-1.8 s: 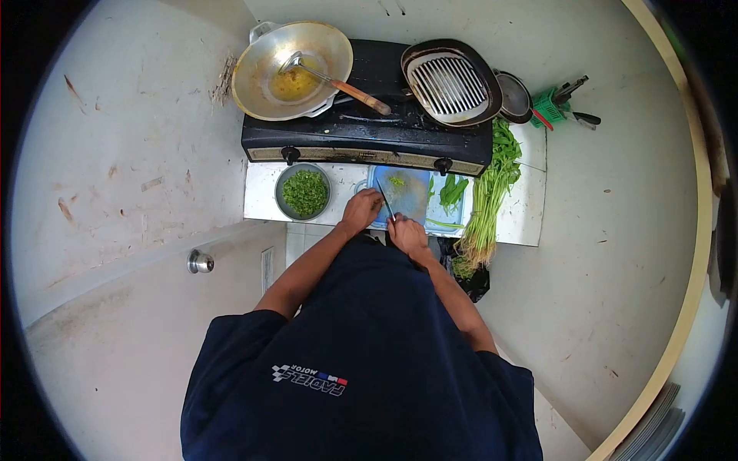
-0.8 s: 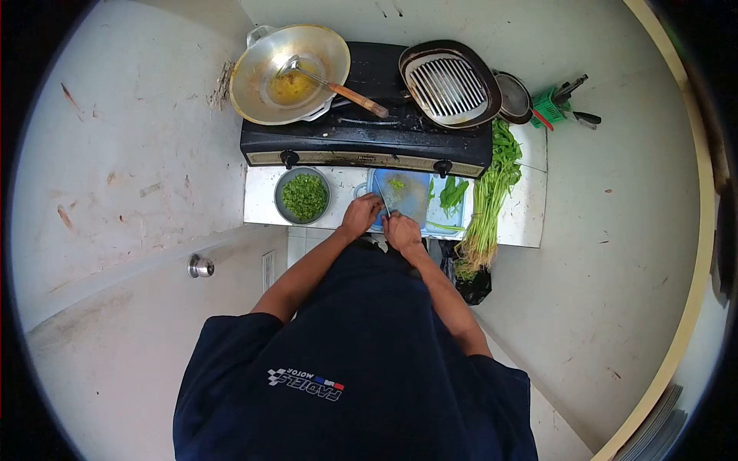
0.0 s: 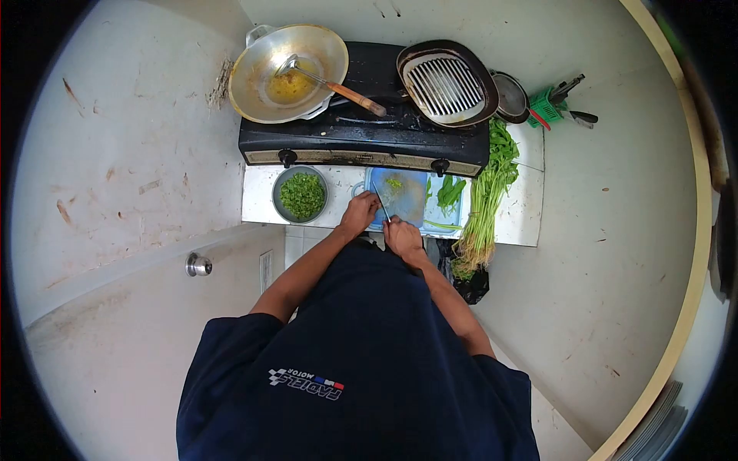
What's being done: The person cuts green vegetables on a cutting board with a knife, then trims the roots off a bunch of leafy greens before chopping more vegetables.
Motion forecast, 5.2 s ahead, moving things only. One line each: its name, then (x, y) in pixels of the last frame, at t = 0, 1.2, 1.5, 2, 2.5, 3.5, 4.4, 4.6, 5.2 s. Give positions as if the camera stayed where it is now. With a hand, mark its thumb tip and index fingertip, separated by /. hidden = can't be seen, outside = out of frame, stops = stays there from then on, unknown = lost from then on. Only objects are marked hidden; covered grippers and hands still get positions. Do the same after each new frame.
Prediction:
kitchen knife: (383, 207) (395, 205) (394, 199) (389, 209) (388, 208) (388, 206) (387, 209) (387, 209) (397, 202)
right hand: (385, 223)/(395, 227) (402, 218)/(413, 218) (397, 215)/(406, 217) (391, 225)/(401, 225) (389, 223)/(400, 226) (388, 222)/(398, 225) (389, 226)/(398, 230) (387, 224)/(397, 228) (399, 217)/(406, 220)

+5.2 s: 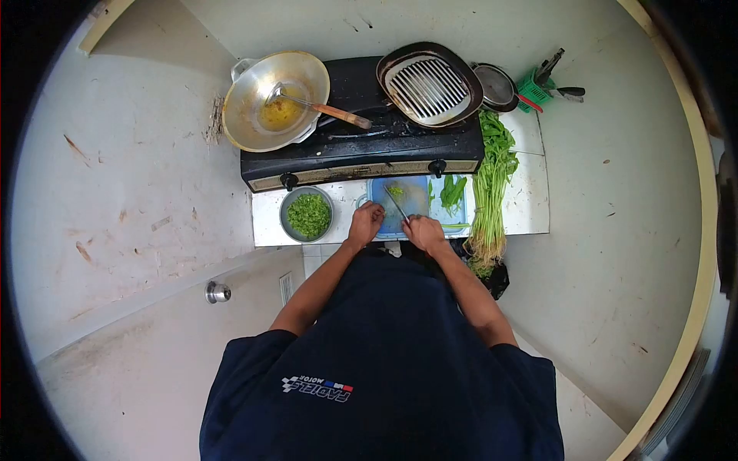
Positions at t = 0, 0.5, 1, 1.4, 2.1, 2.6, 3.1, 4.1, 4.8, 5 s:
kitchen knife: (400, 209) (391, 218) (391, 218) (391, 218) (394, 213) (389, 217) stops
right hand: (404, 223)/(412, 225) (396, 232)/(405, 234) (395, 233)/(405, 236) (394, 232)/(406, 235) (397, 230)/(407, 233) (393, 231)/(404, 234) (395, 235)/(405, 238) (394, 233)/(405, 236) (393, 234)/(403, 237) (390, 230)/(400, 232)

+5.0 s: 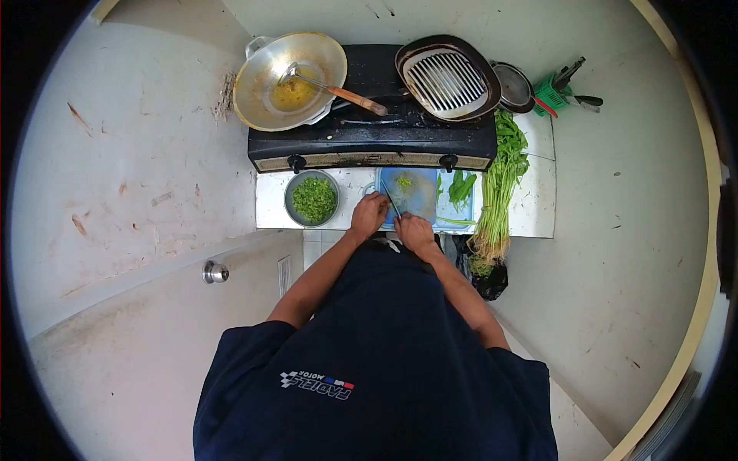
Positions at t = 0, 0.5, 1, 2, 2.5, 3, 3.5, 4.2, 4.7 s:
kitchen knife: (394, 206) (394, 206) (396, 210) (395, 211) (396, 213) (398, 214) (405, 219) (394, 211) (395, 212)
right hand: (396, 221)/(405, 224) (397, 222)/(407, 225) (398, 225)/(409, 229) (398, 224)/(409, 226) (399, 227)/(410, 229) (400, 228)/(411, 229) (410, 236)/(419, 236) (396, 223)/(406, 225) (400, 227)/(410, 230)

